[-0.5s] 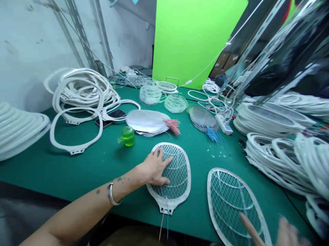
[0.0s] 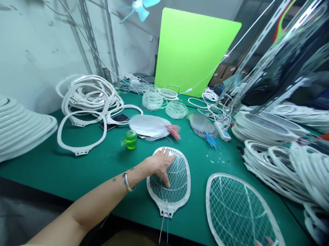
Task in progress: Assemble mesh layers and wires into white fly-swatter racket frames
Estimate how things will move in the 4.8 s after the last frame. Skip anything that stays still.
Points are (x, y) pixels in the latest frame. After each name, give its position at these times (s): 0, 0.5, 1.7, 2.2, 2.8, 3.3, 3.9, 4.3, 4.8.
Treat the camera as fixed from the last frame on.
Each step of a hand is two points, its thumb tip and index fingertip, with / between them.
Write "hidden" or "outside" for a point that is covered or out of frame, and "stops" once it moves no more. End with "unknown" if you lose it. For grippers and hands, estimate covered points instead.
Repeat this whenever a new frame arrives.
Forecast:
white racket half with mesh and blue wire: (225, 197) (214, 173) (170, 172) (170, 176) stops
left hand: (168, 190)/(176, 156) (183, 158)/(181, 155) (154, 156)/(153, 160) (152, 158)/(152, 163) (152, 160)/(148, 165) (152, 162)/(150, 166) (150, 165)/(148, 170) stops

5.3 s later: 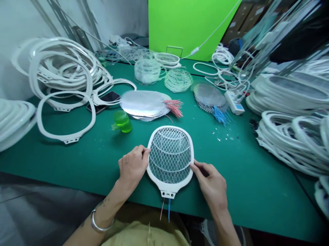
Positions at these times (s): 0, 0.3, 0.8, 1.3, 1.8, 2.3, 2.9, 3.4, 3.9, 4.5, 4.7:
small green glue bottle: (122, 122) (122, 122) (122, 122) (122, 122) (156, 171) (158, 174) (146, 160) (143, 131) (158, 120) (192, 115) (200, 131)
left hand: (147, 150)/(145, 155) (148, 150)/(149, 144) (157, 180)/(158, 142) (147, 151)/(145, 124) (163, 181)/(164, 150) (164, 190)/(166, 161) (151, 170)/(151, 145) (153, 142)/(148, 120) (167, 128)/(164, 109) (200, 129)/(198, 107) (204, 140)/(208, 119)
right hand: (192, 164)/(193, 164) (192, 165)/(193, 159) (177, 183)/(189, 151) (174, 182)/(188, 151) (172, 182)/(188, 150) (171, 183)/(187, 150) (172, 185)/(186, 151) (173, 185)/(186, 152) (173, 185)/(186, 152) (172, 189)/(186, 152) (171, 189)/(185, 152)

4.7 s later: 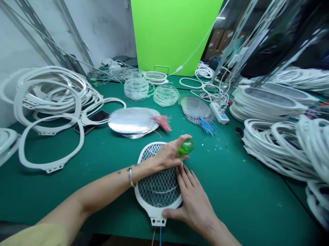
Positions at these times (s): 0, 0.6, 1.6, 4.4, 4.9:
small green glue bottle: (186, 147) (193, 190) (138, 204) (94, 153) (94, 153)
white oval racket frame: (52, 142) (52, 142) (52, 142) (52, 142) (50, 130)
left hand: (190, 156)/(192, 135) (195, 206)/(200, 178) (153, 235)/(137, 182) unknown
right hand: (161, 215)/(175, 168) (187, 177)/(180, 173) (172, 202)/(177, 167) unknown

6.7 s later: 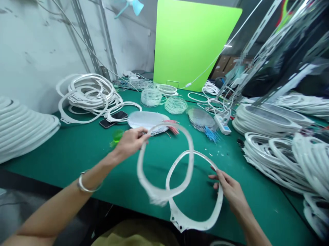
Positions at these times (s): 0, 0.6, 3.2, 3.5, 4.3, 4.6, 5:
white oval racket frame: (166, 161) (142, 170) (139, 170) stops
white oval racket frame: (195, 191) (190, 182) (187, 176) stops
oval metal mesh with blue wire: hidden (200, 116) (201, 117) (204, 114) (189, 154) (195, 159) (192, 177)
left hand: (153, 137)/(152, 137) (166, 186)/(170, 164) unknown
right hand: (216, 168)/(211, 171) (181, 203)/(201, 174) (211, 112)/(211, 114) (218, 103)/(219, 106) (200, 167)/(200, 153) (209, 186)/(209, 163) (190, 189)/(173, 169)

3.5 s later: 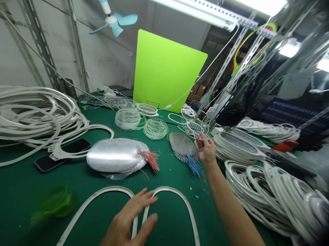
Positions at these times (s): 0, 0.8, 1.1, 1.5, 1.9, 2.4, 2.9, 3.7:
oval metal mesh with blue wire: (186, 144) (172, 208) (179, 212) (177, 233) (172, 230) (172, 227) (169, 213) (169, 213)
right hand: (199, 134)/(200, 138) outside/(188, 218) outside outside outside outside/(146, 239) outside/(166, 229) outside/(161, 237)

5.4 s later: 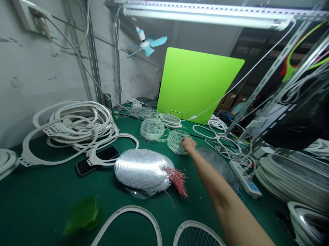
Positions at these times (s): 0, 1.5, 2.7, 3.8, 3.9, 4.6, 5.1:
translucent ribbed plastic spacer: (179, 141) outside outside outside outside outside outside
left hand: (188, 219)/(196, 196) (198, 224)/(199, 225) (195, 222)/(197, 224) outside outside outside outside
right hand: (180, 143)/(183, 140) outside (205, 226)/(207, 228) unknown

